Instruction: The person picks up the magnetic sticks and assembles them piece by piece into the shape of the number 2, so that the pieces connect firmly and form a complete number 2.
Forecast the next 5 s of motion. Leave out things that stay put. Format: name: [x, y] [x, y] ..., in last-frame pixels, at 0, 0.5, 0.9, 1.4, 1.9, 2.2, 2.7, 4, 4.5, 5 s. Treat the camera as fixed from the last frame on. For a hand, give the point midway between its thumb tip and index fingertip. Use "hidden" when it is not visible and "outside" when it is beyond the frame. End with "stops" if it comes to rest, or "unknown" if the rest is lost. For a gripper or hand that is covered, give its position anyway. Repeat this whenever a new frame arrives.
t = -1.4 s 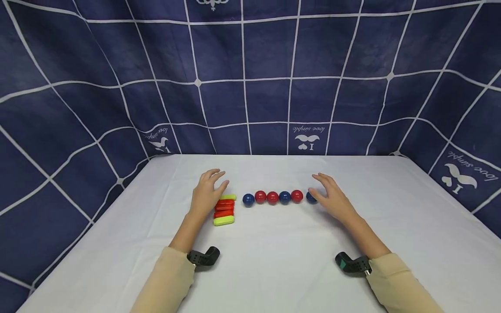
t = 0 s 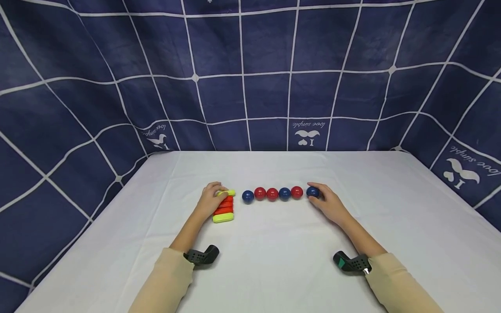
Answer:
yellow-green magnetic stick: [226, 193] [225, 179] [247, 179] [270, 200] [272, 206] [274, 211] stops
blue magnetic ball: [312, 193] [314, 189] [314, 187] [306, 193] [296, 203] [292, 208] stops
left hand: [223, 194] [224, 179] [246, 179] [271, 201] [272, 208] [274, 212] [275, 213] [238, 190] [246, 197] [253, 195]
right hand: [309, 192] [310, 187] [314, 185] [304, 192] [292, 202] [288, 208] stops

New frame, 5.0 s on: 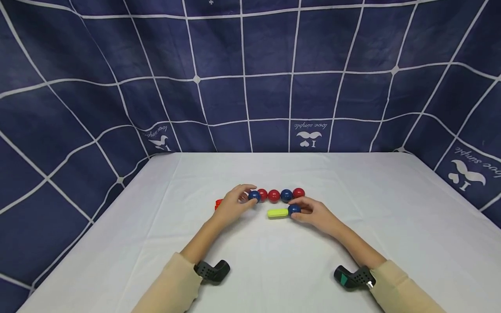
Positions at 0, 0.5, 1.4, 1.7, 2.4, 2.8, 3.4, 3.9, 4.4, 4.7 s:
blue magnetic ball: [254, 197] [261, 205] [263, 212] stops
left hand: [254, 196] [261, 205] [263, 212] [263, 213] [261, 209] [256, 203] [228, 193] [225, 200] [225, 198] [223, 193]

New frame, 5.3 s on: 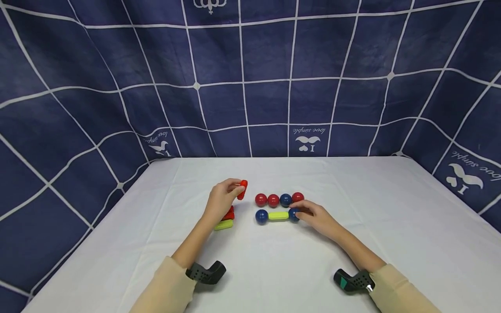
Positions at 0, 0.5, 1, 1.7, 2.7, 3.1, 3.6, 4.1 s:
red magnetic stick: [242, 190] [276, 218] [292, 241] [295, 235] [296, 231] stops
left hand: [240, 187] [275, 214] [292, 239] [295, 234] [295, 231] [290, 227] [263, 191] [262, 196]

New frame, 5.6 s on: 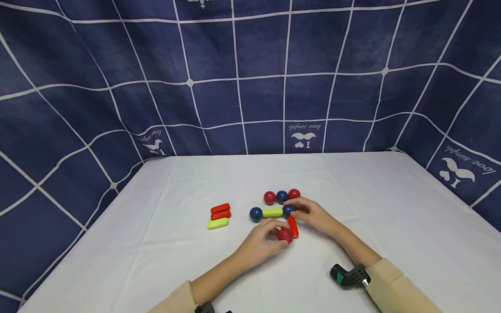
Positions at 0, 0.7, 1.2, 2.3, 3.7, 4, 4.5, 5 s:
red magnetic ball: [285, 236] [291, 242] stops
red magnetic stick: [220, 208] [220, 208] [220, 208] [220, 208] [223, 208] [223, 208] [222, 206] [224, 188]
left hand: [288, 239] [292, 245] [294, 245] [288, 237] [221, 204] [220, 205] [220, 206] [224, 189]

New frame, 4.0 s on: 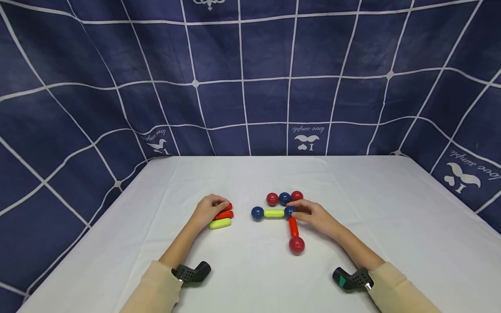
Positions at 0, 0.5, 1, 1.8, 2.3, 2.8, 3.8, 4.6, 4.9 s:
red magnetic stick: [225, 208] [225, 206] [227, 188] [279, 243] [280, 247] stops
left hand: [223, 205] [223, 207] [227, 189] [284, 249] [285, 253] [286, 252] [275, 204] [274, 198] [271, 191]

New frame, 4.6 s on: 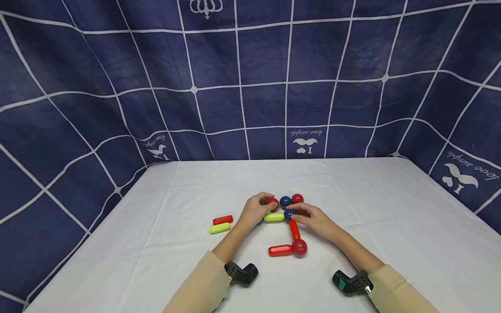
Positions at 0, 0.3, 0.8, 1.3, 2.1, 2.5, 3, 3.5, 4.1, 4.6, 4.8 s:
red magnetic ball: [272, 203] [268, 194] [261, 217] [261, 245] [261, 247] [261, 247] [260, 247] [258, 246] stops
left hand: [273, 201] [269, 194] [267, 217] [264, 250] [265, 251] [263, 251] [262, 252] [260, 251] [261, 250] stops
right hand: [286, 214] [286, 215] [287, 215] [287, 215] [279, 240] [276, 257] [276, 252] [274, 251] [286, 250] stops

